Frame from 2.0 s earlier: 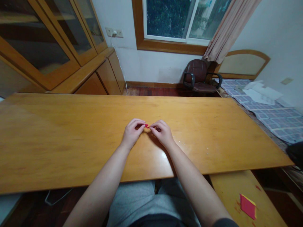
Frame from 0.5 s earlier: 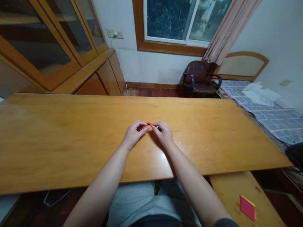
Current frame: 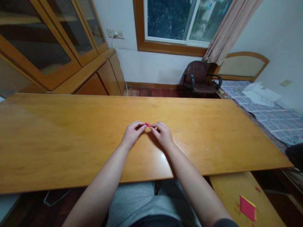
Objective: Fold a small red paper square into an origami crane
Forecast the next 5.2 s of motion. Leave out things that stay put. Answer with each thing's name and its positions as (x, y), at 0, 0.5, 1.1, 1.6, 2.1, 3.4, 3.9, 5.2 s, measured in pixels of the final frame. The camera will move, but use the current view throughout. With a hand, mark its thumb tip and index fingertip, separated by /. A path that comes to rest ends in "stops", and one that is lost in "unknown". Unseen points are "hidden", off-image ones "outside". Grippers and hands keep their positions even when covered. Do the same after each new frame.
small red origami crane: (148, 125) (149, 126) (150, 126) (150, 126) (150, 126) (165, 115) (161, 113) (148, 121)
right hand: (152, 128)/(149, 128) (151, 128)/(150, 128) (151, 129)/(151, 129) (151, 128)/(151, 129) (151, 129)/(151, 129) (164, 116)/(164, 116) (162, 116)/(161, 115) (152, 123)/(152, 122)

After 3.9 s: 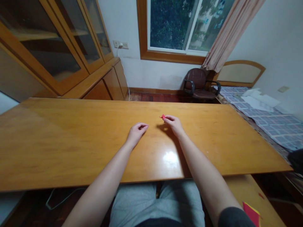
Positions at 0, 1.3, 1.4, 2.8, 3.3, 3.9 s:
small red origami crane: (163, 117) (151, 124) (151, 124) (153, 127) stops
right hand: (164, 119)/(163, 119) (155, 126)/(154, 125) (157, 125)/(156, 125) (154, 128)/(154, 128) stops

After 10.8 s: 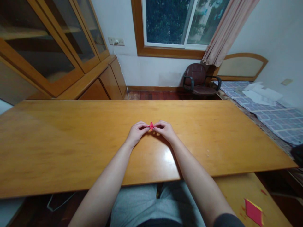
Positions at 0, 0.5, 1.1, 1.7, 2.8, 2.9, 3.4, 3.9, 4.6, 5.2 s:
small red origami crane: (151, 126) (152, 126) (157, 123) (161, 119) (152, 126) (152, 126) (152, 127) (152, 127) stops
right hand: (153, 128)/(153, 128) (154, 128)/(153, 128) (157, 125)/(156, 126) (160, 122)/(160, 123) (154, 128)/(152, 128) stops

